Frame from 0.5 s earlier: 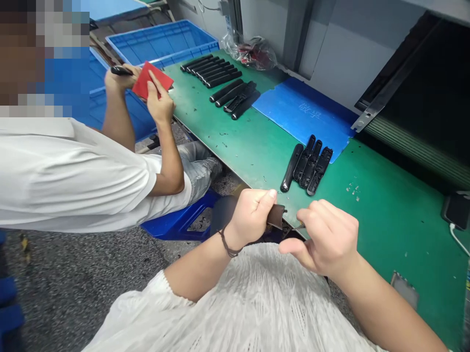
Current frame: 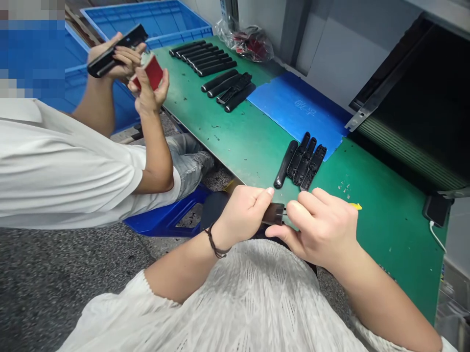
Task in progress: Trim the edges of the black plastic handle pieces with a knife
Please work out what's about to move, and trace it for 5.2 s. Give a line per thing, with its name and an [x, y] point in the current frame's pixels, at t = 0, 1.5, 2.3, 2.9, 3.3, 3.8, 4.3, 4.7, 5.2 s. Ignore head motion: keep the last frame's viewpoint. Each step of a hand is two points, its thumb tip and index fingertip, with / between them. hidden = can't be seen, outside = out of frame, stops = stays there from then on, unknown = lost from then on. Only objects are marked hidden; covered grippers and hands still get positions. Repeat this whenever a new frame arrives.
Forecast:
black plastic handle piece: [270, 213] [273, 226] [277, 224] [282, 219] [281, 206] [262, 210] [262, 207] [275, 177] [297, 167]
yellow-handled knife: [323, 209] hidden [333, 219] [339, 216] [319, 218] [325, 218] [324, 214] [348, 201] outside
left hand: [273, 188]/[258, 214] [285, 208]/[284, 226] [290, 209]/[284, 227] [291, 210]/[286, 230] [286, 207]/[289, 216] [279, 208]/[287, 195] [283, 203]/[290, 188] [275, 185]/[275, 166] unknown
right hand: [266, 225]/[300, 225] [294, 221]/[308, 217] [292, 220]/[310, 231] [289, 213]/[316, 223] [313, 213]/[308, 209] [301, 220]/[304, 214] [302, 211]/[304, 211] [338, 194]/[335, 194] [469, 139]/[467, 145]

